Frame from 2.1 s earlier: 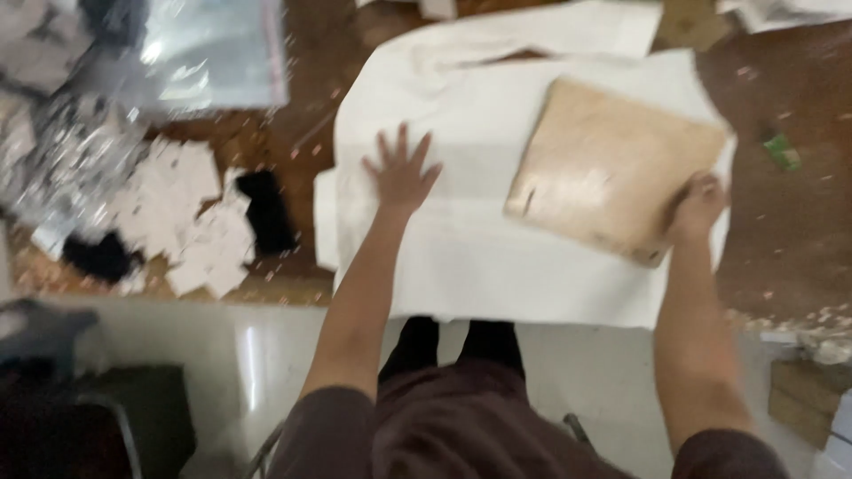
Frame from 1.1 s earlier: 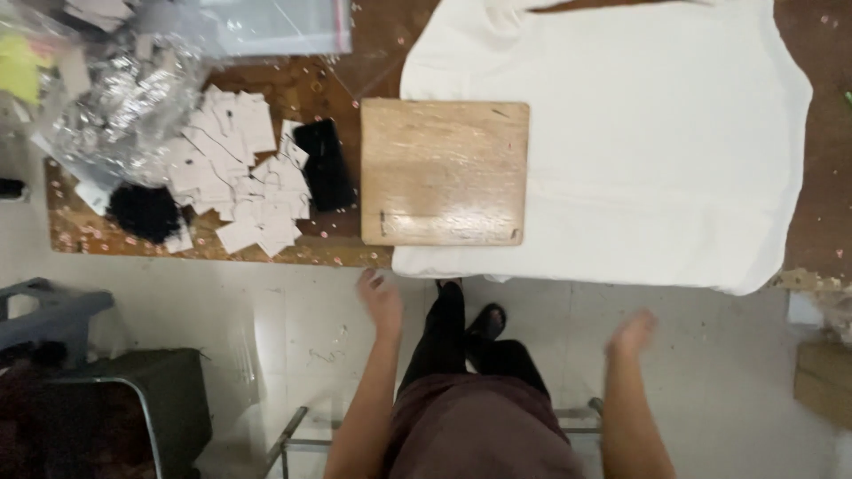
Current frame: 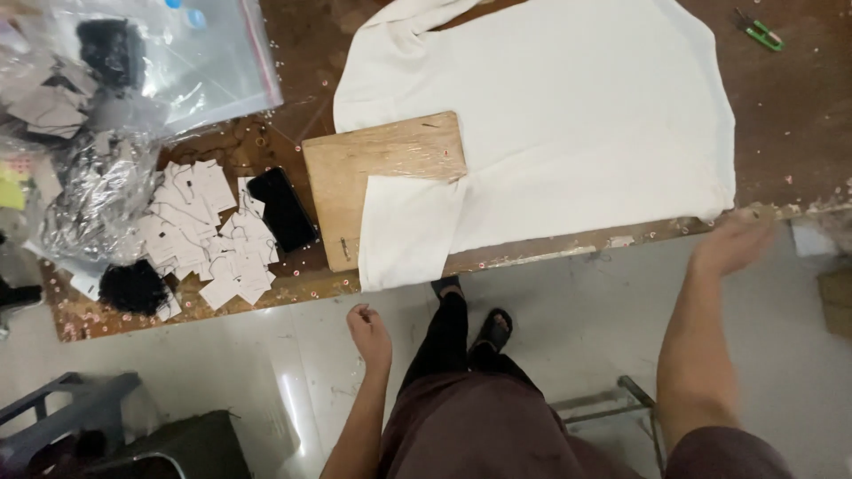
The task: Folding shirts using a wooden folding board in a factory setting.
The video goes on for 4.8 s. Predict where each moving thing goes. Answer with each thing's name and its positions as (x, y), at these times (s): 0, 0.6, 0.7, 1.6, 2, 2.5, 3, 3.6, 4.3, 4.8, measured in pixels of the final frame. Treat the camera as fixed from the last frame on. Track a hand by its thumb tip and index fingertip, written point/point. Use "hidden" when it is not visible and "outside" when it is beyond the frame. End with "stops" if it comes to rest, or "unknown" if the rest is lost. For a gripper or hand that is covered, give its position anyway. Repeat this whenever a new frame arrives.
white long-sleeved shirt: (546, 140) (537, 123) (537, 131) (528, 125) (533, 177) (535, 180) (531, 190) (510, 185) (509, 177) (478, 184)
left hand: (374, 313)/(364, 305) (418, 251)/(423, 253) (398, 222)/(414, 220) (384, 55)/(370, 54) (388, 194)/(387, 171) (390, 196)/(384, 200) (381, 207)/(397, 207) (621, 245)/(620, 231) (704, 209)/(703, 201) (608, 223)/(583, 229)
right hand: (730, 222)/(756, 228) (458, 265)/(456, 254) (492, 174)/(494, 158) outside (635, 130)/(642, 115) (534, 129)/(563, 138) (397, 129)/(406, 108) (666, 121)/(678, 105) (690, 94)/(681, 91) (643, 172)/(621, 171)

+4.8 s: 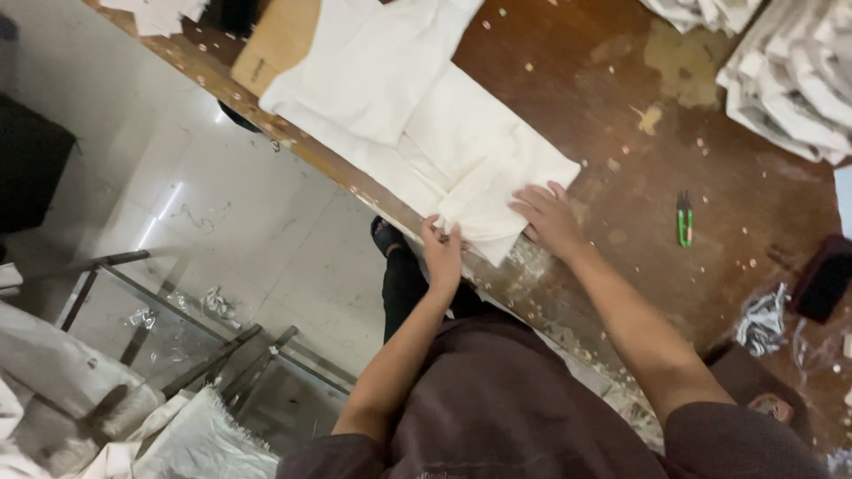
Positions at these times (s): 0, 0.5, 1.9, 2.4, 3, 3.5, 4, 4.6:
wooden folding board: (277, 43) (277, 43) (422, 189) (424, 179) (572, 198) (593, 132) stops
white long-sleeved shirt: (419, 126) (330, 48) (372, 94) (369, 99) (370, 74) (290, 7) outside outside
left hand: (460, 227)/(444, 220) (251, 68)/(278, 94) (327, 165)/(323, 166) (328, 165)/(329, 170) (335, 142)/(328, 148) (203, 28)/(211, 38) outside outside
right hand: (520, 220)/(507, 204) (277, 27)/(273, 27) (456, 115)/(468, 109) (458, 169)/(463, 171) (615, 234)/(625, 241) (262, 29)/outside (264, 4)/outside outside

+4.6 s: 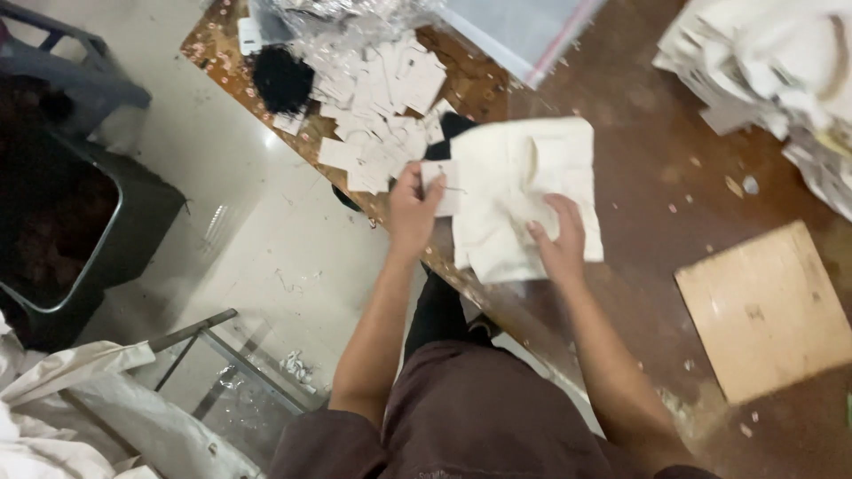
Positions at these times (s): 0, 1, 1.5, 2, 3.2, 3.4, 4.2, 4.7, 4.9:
white long-sleeved shirt: (524, 200) (533, 222) (539, 232) (539, 232) (539, 232) (539, 232) (528, 225) outside outside
paper hang tag with string: (441, 186) (532, 327) (535, 320) (532, 306) (554, 331) (553, 327) (547, 249) outside outside
left hand: (443, 180)/(434, 167) (535, 300)/(534, 297) (551, 304)/(551, 298) (536, 283)/(536, 275) (557, 326)/(571, 311) (554, 321)/(564, 304) (544, 269)/(498, 258) outside outside
right hand: (525, 223)/(542, 197) (545, 308)/(543, 303) (546, 315)/(546, 299) (571, 330)/(569, 321) (555, 318)/(556, 311) (553, 320)/(554, 314) (578, 198)/(606, 186) outside outside

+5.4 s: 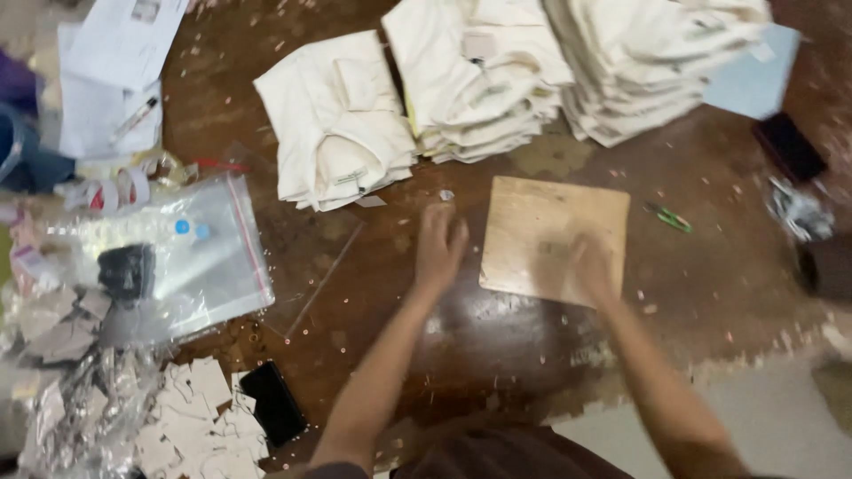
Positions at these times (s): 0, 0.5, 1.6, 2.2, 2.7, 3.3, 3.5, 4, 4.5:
wooden folding board: (554, 241) (554, 241) (554, 241) (554, 241) (554, 241) (554, 241) (554, 241) (554, 241) (612, 276)
white long-sleeved shirt: hidden hidden outside outside (618, 427) (491, 333) (481, 307) (478, 318) (478, 318)
left hand: (465, 220)/(451, 194) outside outside outside (393, 455)/(395, 456) (409, 297)/(405, 272) (393, 256)/(383, 237) (495, 278)/(488, 250) (383, 389)/(380, 371)
right hand: (572, 241)/(582, 225) outside outside outside (536, 305)/(524, 296) (531, 263)/(544, 239) (570, 218)/(581, 197) (636, 207)/(641, 211) (539, 337)/(543, 327)

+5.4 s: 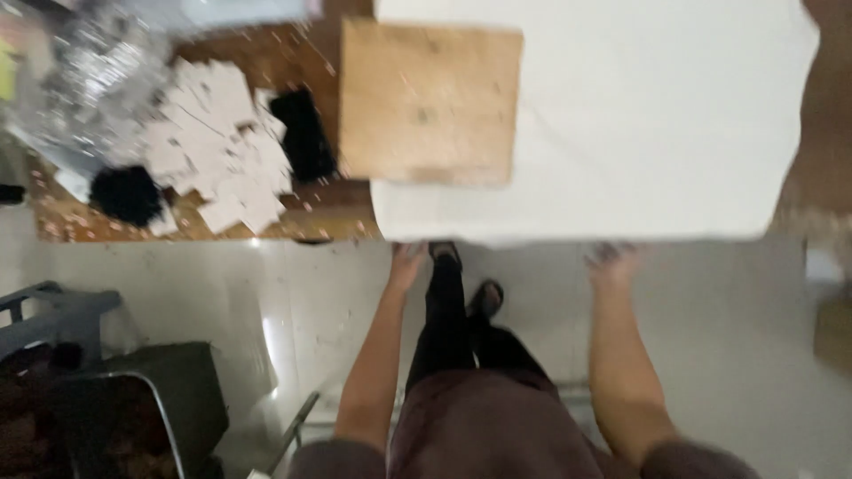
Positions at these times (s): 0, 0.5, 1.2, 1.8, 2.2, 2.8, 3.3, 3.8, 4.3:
white long-sleeved shirt: (599, 120) (599, 140) (617, 44) (603, 42) (602, 56) (588, 101) (586, 100) (580, 87) (586, 89)
left hand: (422, 252)/(405, 235) (415, 192)/(372, 160) (474, 164)/(467, 163) (453, 71)/(441, 70) outside (432, 104)/(427, 93) (433, 87)/(442, 84) (438, 120)/(426, 121) (578, 131)/(567, 102)
right hand: (646, 253)/(629, 246) (725, 216)/(721, 212) (481, 216)/(492, 179) (755, 57)/(801, 29) outside outside/(623, 10) (576, 202)/(582, 215) (444, 29)/(457, 8) (796, 83)/(824, 60)

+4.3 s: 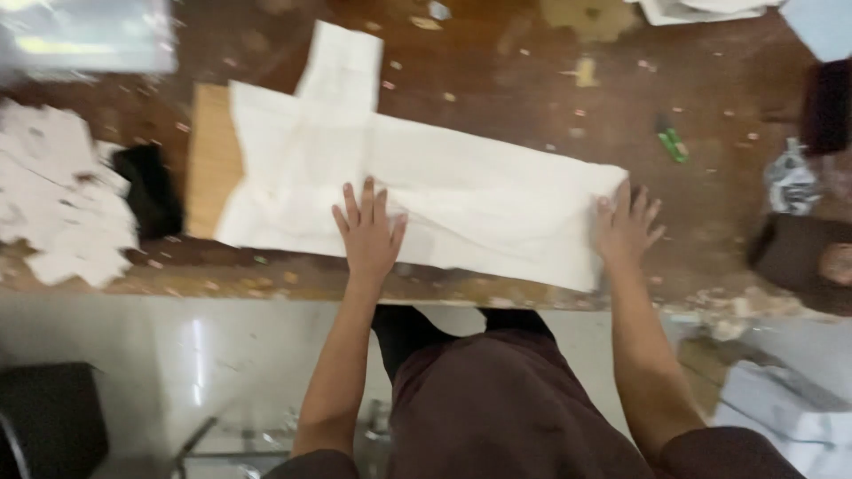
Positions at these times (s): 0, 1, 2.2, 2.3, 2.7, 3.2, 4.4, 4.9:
wooden folding board: (212, 160) (212, 160) (376, 221) (414, 244) (435, 254) (448, 215) (539, 159) (539, 159)
white long-sleeved shirt: (419, 186) (387, 211) (289, 187) (313, 205) (348, 211) (352, 204) (211, 171) (211, 171)
left hand: (412, 223)/(401, 196) (501, 290)/(457, 276) (255, 300)/(259, 297) (311, 309)/(311, 305) (344, 299)/(342, 299) (348, 286)/(353, 288) (16, 168)/outside (21, 178)/outside
right hand: (594, 200)/(619, 181) (519, 231)/(504, 223) (311, 136)/(291, 99) (350, 145)/(345, 146) (416, 175)/(422, 163) (442, 255)/(447, 260) (213, 201)/(214, 160) (213, 199)/(217, 160)

